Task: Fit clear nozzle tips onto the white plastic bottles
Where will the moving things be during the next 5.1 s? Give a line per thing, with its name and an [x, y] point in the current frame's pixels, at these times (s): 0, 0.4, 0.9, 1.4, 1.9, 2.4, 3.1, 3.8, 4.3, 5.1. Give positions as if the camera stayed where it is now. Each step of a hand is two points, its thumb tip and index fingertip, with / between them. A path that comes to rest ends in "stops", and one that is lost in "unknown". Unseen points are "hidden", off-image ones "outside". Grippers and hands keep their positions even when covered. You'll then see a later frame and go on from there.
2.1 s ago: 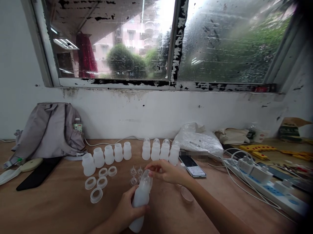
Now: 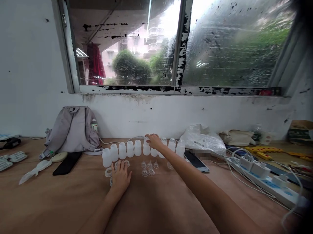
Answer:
white plastic bottle: [137, 148] [137, 148] [137, 148] [137, 148] [137, 148] [137, 148] [137, 148] [138, 148] [138, 153] [151, 182]
white screw ring: [127, 164] [130, 167] [138, 173] [146, 181] [147, 186] [145, 184] [150, 181] [165, 172] [163, 172] [162, 172]
clear nozzle tip: [151, 172] [151, 172] [152, 173] [151, 177] [152, 177] [148, 179] [150, 179] [166, 171] stops
left hand: [130, 171]/[128, 163] [131, 172]/[131, 167] [139, 176]/[139, 174] [148, 186]/[146, 177] [150, 192]/[148, 181] [144, 178]/[145, 180] [145, 184]/[148, 181] [140, 146]/[139, 144] [139, 153]/[139, 154] [158, 186]/[154, 171]
right hand: [148, 140]/[145, 137] [149, 140]/[145, 136] [152, 168]/[153, 167] [151, 188]/[148, 184] [155, 179]/[149, 175] [157, 187]/[147, 177] [153, 180]/[151, 178] [166, 172]/[162, 168] [164, 175]/[161, 165] [167, 169]/[163, 164]

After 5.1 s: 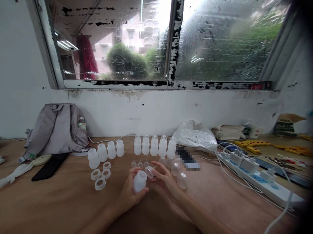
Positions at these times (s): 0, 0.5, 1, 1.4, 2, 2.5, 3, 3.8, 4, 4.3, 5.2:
white screw ring: [149, 172] [150, 174] [150, 174] [150, 174] [152, 180] [152, 180] [149, 178] [146, 173] [148, 175] [149, 179] [150, 177]
clear nozzle tip: [151, 171] [153, 172] [154, 171] [153, 172] [156, 179] [155, 178] [155, 175] [151, 171] hidden hidden hidden
clear dome cap: [175, 169] [175, 169] [175, 169] [175, 169] [175, 169] [175, 169] [175, 169] [154, 171] [155, 174] stops
left hand: [145, 188]/[141, 171] [145, 189]/[143, 178] [142, 187]/[142, 174] [142, 187]/[142, 173] [143, 192]/[145, 176] [143, 192]/[144, 175] [141, 190]/[142, 173] [138, 185]/[138, 172] [139, 186]/[139, 173] [140, 190]/[141, 176] [144, 189]/[143, 174]
right hand: [154, 169]/[152, 163] [154, 172]/[151, 168] [156, 169]/[154, 169] [155, 169]/[155, 171] [155, 169]/[161, 180] [151, 180]/[148, 176] [177, 170]/[178, 169] [156, 168]/[156, 171] [158, 170]/[157, 173] [158, 171]/[158, 177] [159, 170]/[159, 176]

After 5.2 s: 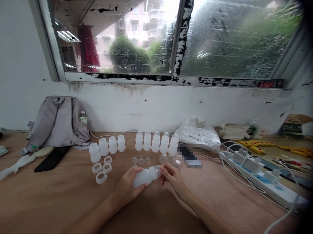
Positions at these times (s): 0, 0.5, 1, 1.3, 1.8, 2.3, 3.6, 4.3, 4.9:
white plastic bottle: [142, 178] [143, 176] [139, 167] [131, 141] stops
white screw ring: [152, 174] [143, 167] [140, 156] [131, 135] [131, 136] stops
white screw ring: [101, 177] [101, 177] [101, 177] [101, 177] [101, 177] [101, 177] [143, 174] [145, 172] [149, 171]
clear nozzle tip: [136, 168] [136, 168] [136, 168] [136, 168] [136, 168] [136, 168] [148, 166] [145, 170] [149, 170]
clear dome cap: [156, 172] [143, 163] [141, 151] [130, 131] [131, 133] stops
left hand: [145, 185]/[144, 170] [148, 189]/[145, 169] [143, 155]/[142, 146] [132, 132]/[130, 127] [133, 135]/[131, 131] [118, 160]/[116, 161] [148, 181]/[146, 168] [141, 165]/[142, 164] [142, 182]/[148, 169]
right hand: [161, 167]/[161, 172] [164, 167]/[158, 166] [160, 169]/[156, 170] [159, 169]/[156, 170] [159, 171]/[156, 172] [154, 176]/[153, 179] [154, 169]/[149, 163] [151, 172]/[148, 170] [152, 171]/[151, 169]

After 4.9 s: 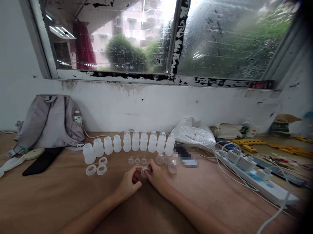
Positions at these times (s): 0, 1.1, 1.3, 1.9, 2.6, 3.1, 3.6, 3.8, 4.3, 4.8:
white plastic bottle: [117, 144] [121, 146] [123, 154] [140, 166] [140, 168] [140, 170] [140, 171] [139, 170] [140, 173] [143, 177]
white screw ring: [145, 172] [151, 166] [147, 162] [150, 161] [148, 166] [148, 168] [148, 170] [147, 169] [149, 172] [150, 175]
clear nozzle tip: [145, 171] [151, 165] [147, 161] [152, 160] [152, 164] [152, 167] [152, 169] [151, 167] hidden hidden
left hand: [138, 183]/[144, 170] [119, 141]/[119, 139] [122, 145]/[124, 144] [144, 174]/[141, 160] [143, 176]/[142, 163] [144, 178]/[142, 165] [143, 180]/[142, 165] [143, 179]/[142, 166] [143, 182]/[143, 167] [145, 184]/[145, 171]
right hand: [149, 171]/[148, 170] [151, 164]/[147, 162] [149, 162]/[146, 157] [154, 159]/[153, 156] [153, 162]/[153, 162] [152, 160]/[155, 169] [151, 162]/[157, 174] [150, 164]/[152, 169] [147, 169]/[147, 170] [147, 167]/[153, 181]

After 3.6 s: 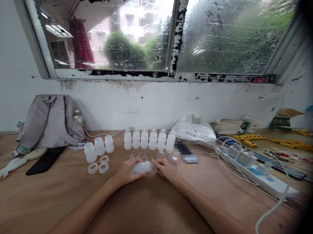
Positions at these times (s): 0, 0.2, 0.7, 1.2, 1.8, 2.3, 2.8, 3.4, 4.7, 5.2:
white plastic bottle: [141, 168] [140, 167] [141, 170] [144, 173] [144, 171] [141, 165] [140, 164] [140, 167] [118, 165] [118, 143]
white screw ring: [149, 166] [148, 166] [150, 169] [151, 172] [152, 169] [148, 162] [147, 162] [147, 164] [117, 158] [118, 138]
clear nozzle tip: [153, 165] [152, 164] hidden hidden hidden [152, 159] [151, 159] hidden hidden hidden
clear dome cap: [169, 156] [169, 156] [169, 156] [169, 156] [169, 156] [169, 157] [158, 154] [151, 162] [117, 153] [117, 134]
left hand: [144, 176]/[143, 162] [144, 176]/[143, 163] [145, 178]/[144, 164] [147, 181]/[146, 168] [147, 178]/[146, 165] [144, 170]/[143, 160] [143, 168]/[143, 161] [144, 171]/[143, 162] [120, 170]/[117, 159] [121, 148]/[117, 143]
right hand: [152, 159]/[158, 170] [151, 161]/[152, 166] [148, 165]/[148, 166] [148, 163]/[155, 178] [147, 163]/[151, 171] [169, 159]/[173, 158] [162, 151]/[161, 150] [155, 159]/[154, 158] [156, 156]/[154, 158] [154, 159]/[154, 163]

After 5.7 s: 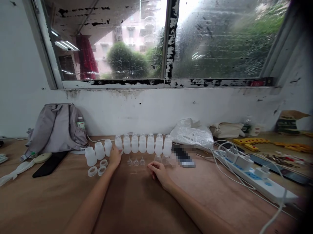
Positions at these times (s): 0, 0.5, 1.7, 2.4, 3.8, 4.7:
white screw ring: [102, 171] [102, 171] [126, 164] [135, 171] [135, 175] [142, 172]
clear nozzle tip: [142, 162] [142, 162] [142, 162] [143, 170] [139, 172] [142, 172]
left hand: [120, 149]/[117, 146] [121, 155]/[116, 148] [128, 167]/[127, 163] [138, 175]/[137, 165] [137, 169]/[136, 171] [142, 178]/[139, 170]
right hand: [148, 164]/[149, 168] [147, 165]/[148, 169] [143, 174]/[141, 167] [148, 176]/[141, 171] [142, 180]/[137, 173] [145, 172]/[146, 172]

